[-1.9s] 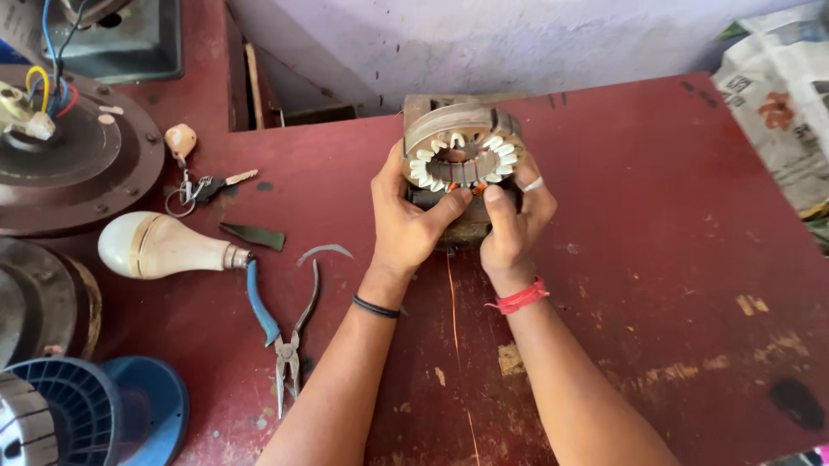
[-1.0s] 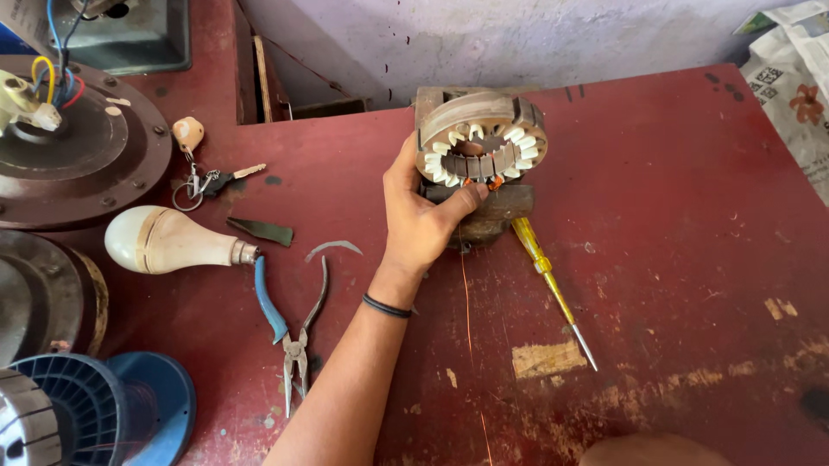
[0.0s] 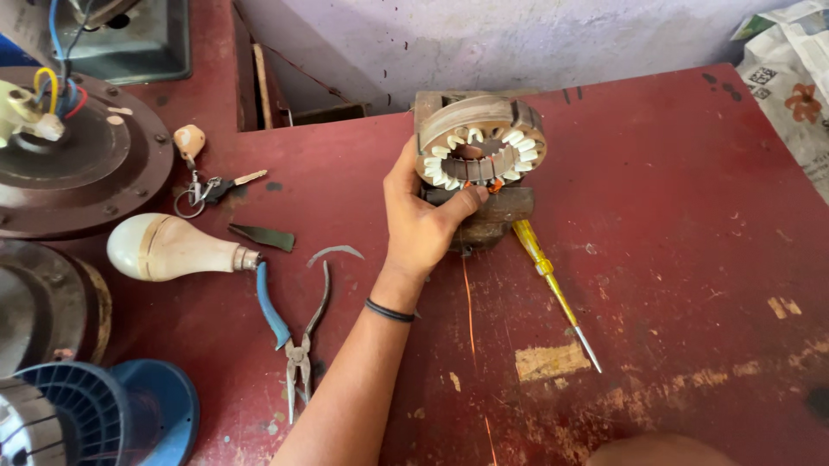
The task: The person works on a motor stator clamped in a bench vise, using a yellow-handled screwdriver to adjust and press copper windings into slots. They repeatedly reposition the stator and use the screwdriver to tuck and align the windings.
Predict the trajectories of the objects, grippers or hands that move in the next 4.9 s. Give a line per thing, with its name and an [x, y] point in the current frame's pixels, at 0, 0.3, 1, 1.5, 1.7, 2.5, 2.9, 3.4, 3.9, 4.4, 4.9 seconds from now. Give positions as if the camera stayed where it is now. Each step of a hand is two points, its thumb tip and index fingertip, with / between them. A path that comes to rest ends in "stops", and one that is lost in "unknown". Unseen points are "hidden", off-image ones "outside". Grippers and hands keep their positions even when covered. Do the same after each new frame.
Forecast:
right hand: [557, 134]/[550, 118] [601, 120]/[597, 99] [492, 194]/[477, 141] [497, 194]/[478, 145] [496, 195]/[473, 140] [496, 198]/[471, 154] [494, 196]/[479, 156] [501, 199]/[481, 152] [503, 193]/[476, 145] [499, 193]/[477, 142] [502, 192]/[480, 139]

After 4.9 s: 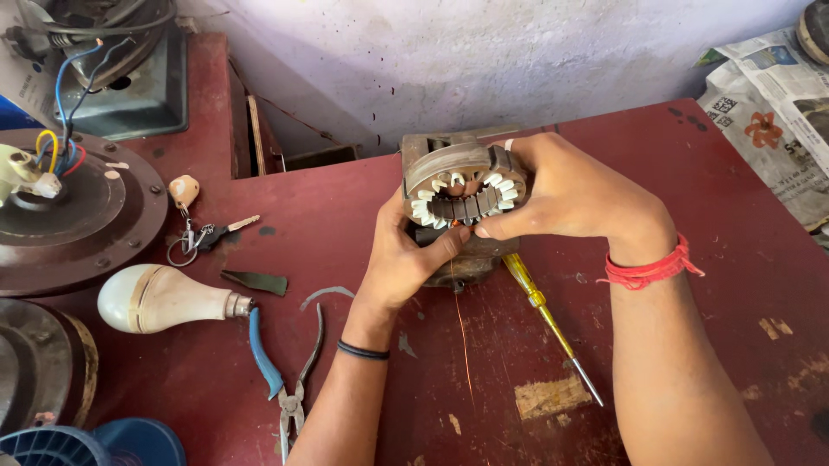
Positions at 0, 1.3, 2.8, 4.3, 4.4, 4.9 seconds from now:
yellow-handled screwdriver: [549, 324] [549, 324] [649, 248] [603, 366] [589, 360] [518, 368]
right hand: [489, 229]/[464, 177] [525, 320]/[563, 299] [561, 207]/[608, 197] [532, 292]/[537, 293] [524, 287]/[527, 285] [494, 334]/[473, 296]

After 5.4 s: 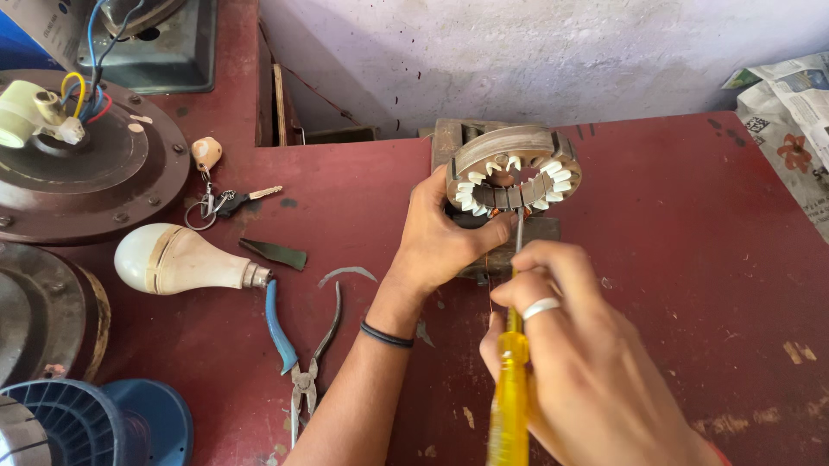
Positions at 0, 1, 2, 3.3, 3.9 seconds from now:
yellow-handled screwdriver: [513, 362] [542, 364] [620, 355] [702, 244] [705, 194]
right hand: [491, 337]/[512, 292] [519, 309]/[533, 284] [542, 292]/[560, 255] [605, 216]/[588, 226] [625, 192]/[611, 203]

